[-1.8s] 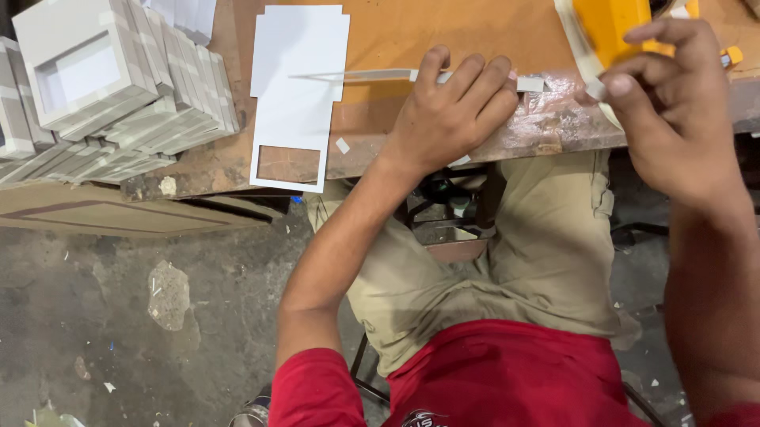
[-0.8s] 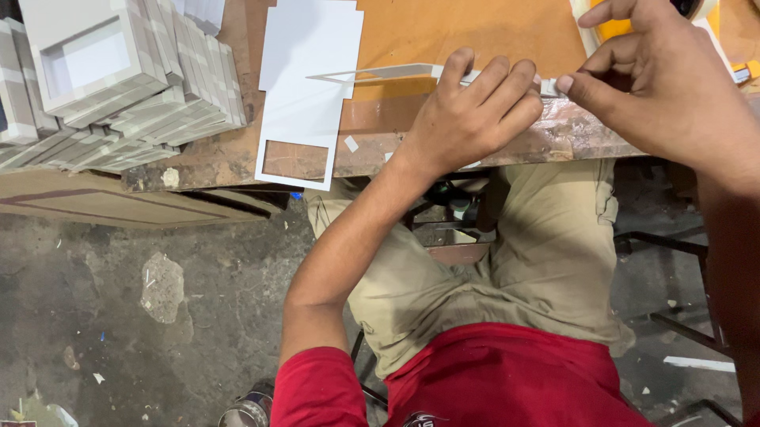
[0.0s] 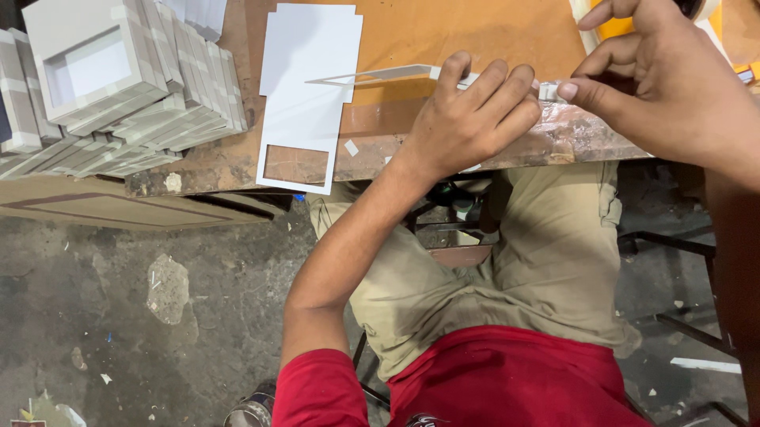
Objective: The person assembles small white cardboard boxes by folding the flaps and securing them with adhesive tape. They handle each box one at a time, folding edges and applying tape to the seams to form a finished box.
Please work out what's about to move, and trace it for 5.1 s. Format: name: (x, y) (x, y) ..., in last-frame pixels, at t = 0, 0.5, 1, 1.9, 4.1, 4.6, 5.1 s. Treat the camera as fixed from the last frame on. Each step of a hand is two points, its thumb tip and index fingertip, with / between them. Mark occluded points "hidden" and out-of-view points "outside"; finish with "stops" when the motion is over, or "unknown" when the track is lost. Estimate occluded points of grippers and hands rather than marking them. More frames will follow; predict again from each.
white cardboard box with window: (430, 74) (429, 73) (425, 75) (451, 145) (470, 155) (475, 160) (439, 98)
small piece of tape: (553, 91) (553, 93) (544, 94) (468, 46) hidden hidden hidden
small piece of tape: hidden hidden hidden hidden hidden (611, 155) (597, 134)
left hand: (518, 99)/(517, 103) (519, 100)/(516, 104) (517, 107)/(518, 108) (452, 65)/(448, 62) (453, 60)/(438, 74) (498, 77)/(510, 57) (519, 130)/(512, 136)
right hand: (572, 90)/(593, 27) (568, 90)/(588, 27) (561, 93)/(600, 30) (490, 72)/(487, 57) unknown

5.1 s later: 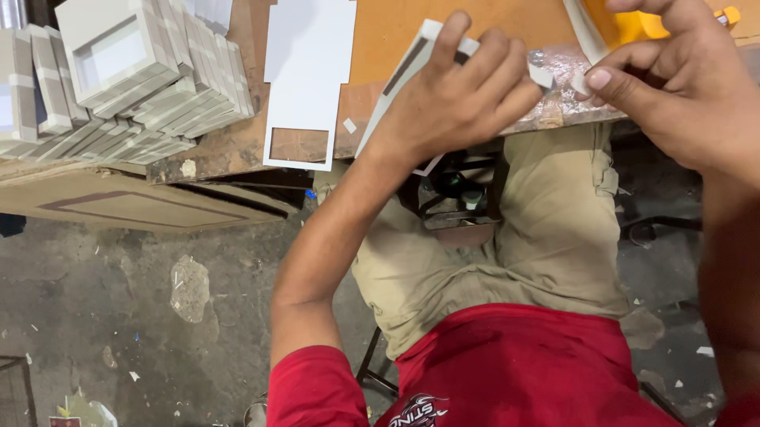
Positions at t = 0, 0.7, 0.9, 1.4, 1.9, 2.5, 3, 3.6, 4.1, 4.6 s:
white cardboard box with window: (425, 53) (430, 81) (430, 85) (426, 90) (424, 92) (431, 101) (470, 109) (481, 132) (493, 129) (487, 136)
small piece of tape: (579, 82) (556, 110) (548, 114) (544, 118) (542, 121) (538, 119) (509, 5) (437, 37) hidden hidden
left hand: (502, 80)/(496, 85) (501, 108)/(490, 119) (502, 113)/(492, 126) (499, 116)/(492, 132) (496, 113)/(489, 135) (496, 120)/(488, 136) (440, 66)/(446, 52) (429, 52)/(430, 43) (435, 49)/(436, 45) (422, 68)/(423, 64)
right hand: (599, 75)/(616, 12) (569, 109)/(597, 43) (564, 115)/(595, 46) (559, 121)/(589, 57) (558, 126)/(584, 61) (553, 120)/(583, 58) (527, 83)/(540, 53) (464, 67)/(464, 51) (464, 63)/(463, 54) (465, 71)/(465, 57)

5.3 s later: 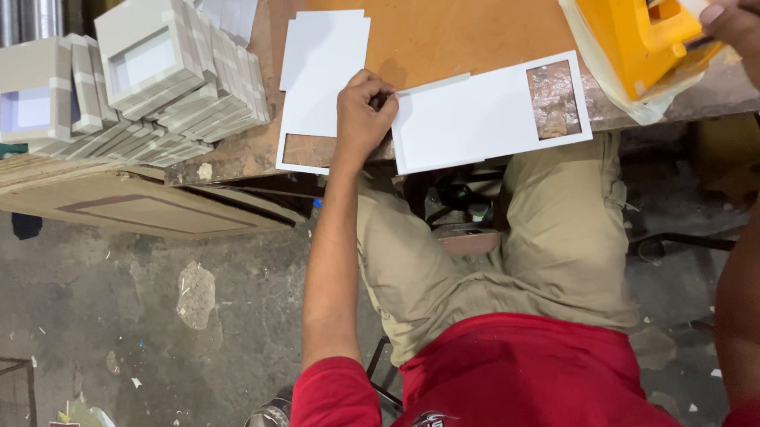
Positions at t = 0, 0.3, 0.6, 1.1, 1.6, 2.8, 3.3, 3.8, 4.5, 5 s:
white cardboard box with window: (487, 115) (488, 115) (486, 118) (488, 120) (489, 119) (455, 110) (467, 118) (456, 92) (454, 118) (466, 156)
small piece of tape: hidden hidden hidden hidden hidden (531, 101) (523, 49) (530, 27) (546, 60) (531, 88)
small piece of tape: hidden hidden hidden hidden hidden hidden (544, 35) (559, 31) (609, 65) (555, 17)
left hand: (393, 97)/(391, 93) (394, 99)/(393, 94) (396, 99)/(394, 96) (396, 99)/(394, 95) (396, 101)/(394, 99) (401, 146)/(394, 147) (425, 105)/(424, 81) (418, 74)/(421, 53) (425, 95)/(421, 77) (431, 146)/(434, 126)
right hand: (687, 32)/(688, 33) (672, 75)/(679, 71) (666, 92)/(678, 80) (661, 93)/(681, 70) (659, 104)/(690, 70) (500, 141)/(554, 103) (503, 91)/(549, 38) (502, 73)/(561, 29) (501, 97)/(606, 68) (542, 86)/(559, 27)

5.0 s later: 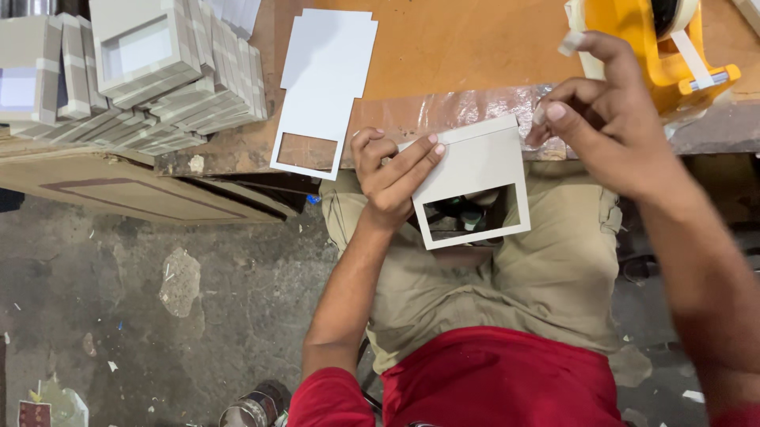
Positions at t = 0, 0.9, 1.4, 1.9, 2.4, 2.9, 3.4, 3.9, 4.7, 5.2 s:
white cardboard box with window: (469, 178) (467, 185) (468, 181) (477, 182) (436, 98) (449, 110) (447, 108) (449, 107) (444, 113) (437, 126)
small piece of tape: (540, 113) (507, 127) (503, 124) (499, 123) hidden hidden hidden hidden hidden hidden
small piece of tape: (571, 43) (504, 51) (500, 46) (529, 22) (497, 19) (500, 35) (509, 21) (496, 25) (475, 31) (468, 35)
left hand: (433, 164)/(438, 144) (436, 169)/(438, 149) (438, 170)/(440, 149) (447, 167)/(444, 149) (399, 87)/(397, 78) (416, 104)/(409, 98) (420, 107)/(406, 97) (421, 109)/(407, 96) (413, 102)/(405, 100) (399, 111)/(403, 95)
right hand: (552, 112)/(574, 53) (524, 125)/(514, 55) (518, 123)/(508, 51) (521, 113)/(547, 27) (474, 83)/(499, 21) (478, 80)/(503, 34) (478, 83)/(510, 25) (479, 86)/(478, 18) (473, 82)/(478, 29) (475, 79)/(474, 33)

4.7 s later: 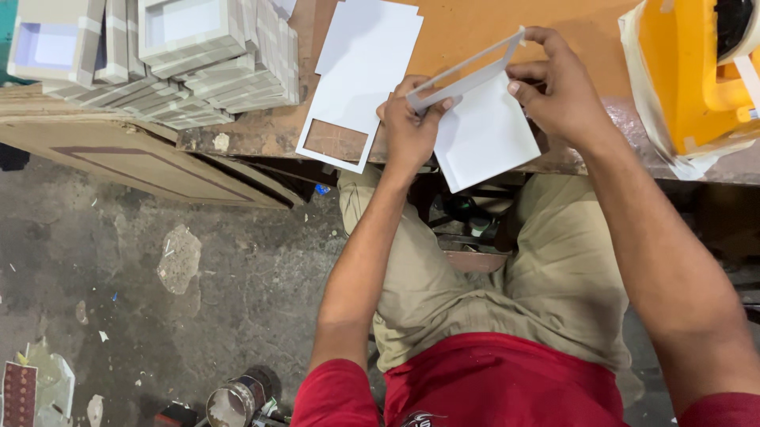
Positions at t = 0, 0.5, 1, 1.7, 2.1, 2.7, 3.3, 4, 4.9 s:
white cardboard box with window: (479, 116) (473, 128) (480, 103) (514, 94) (520, 97) (529, 72) (523, 67) stops
small piece of tape: (522, 36) (518, 39) (491, 1) (665, 35) (618, 79) (551, 141) (537, 133) (533, 139) (544, 140)
left hand: (449, 101)/(441, 99) (435, 109)/(442, 93) (472, 120)/(457, 83) (458, 93)/(463, 85) (461, 72)/(459, 100) (468, 49)/(457, 80) (470, 34)/(460, 69) (469, 35)/(459, 71) (461, 36)/(457, 73)
right hand: (512, 87)/(525, 34) (517, 84)/(525, 37) (497, 59)/(502, 2) (647, 53)/(652, 42) (569, 168)/(597, 126) (563, 153)/(632, 82) (548, 138)/(614, 53) (542, 142)/(600, 51) (552, 116)/(606, 62)

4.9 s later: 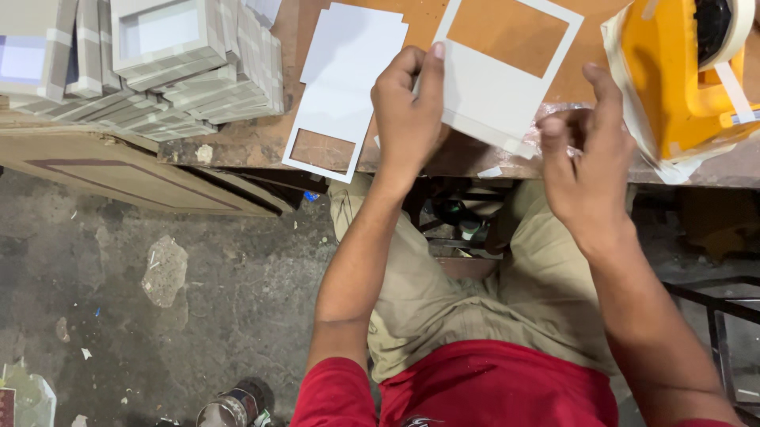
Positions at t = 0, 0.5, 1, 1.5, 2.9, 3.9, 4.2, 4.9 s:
white cardboard box with window: (499, 77) (534, 104) (516, 98) (522, 94) (507, 87) (500, 104) stops
left hand: (437, 47)/(435, 82) (422, 85)/(421, 79) (456, 128)/(455, 121) (454, 129)/(457, 126) (451, 143)/(426, 116) (427, 152)/(425, 136) stops
right hand: (529, 126)/(580, 73) (471, 148)/(472, 136) (465, 138)/(466, 127) (472, 145)/(467, 130) (467, 136)/(460, 107) (745, 116)/outside (732, 140)/outside (759, 183)/outside

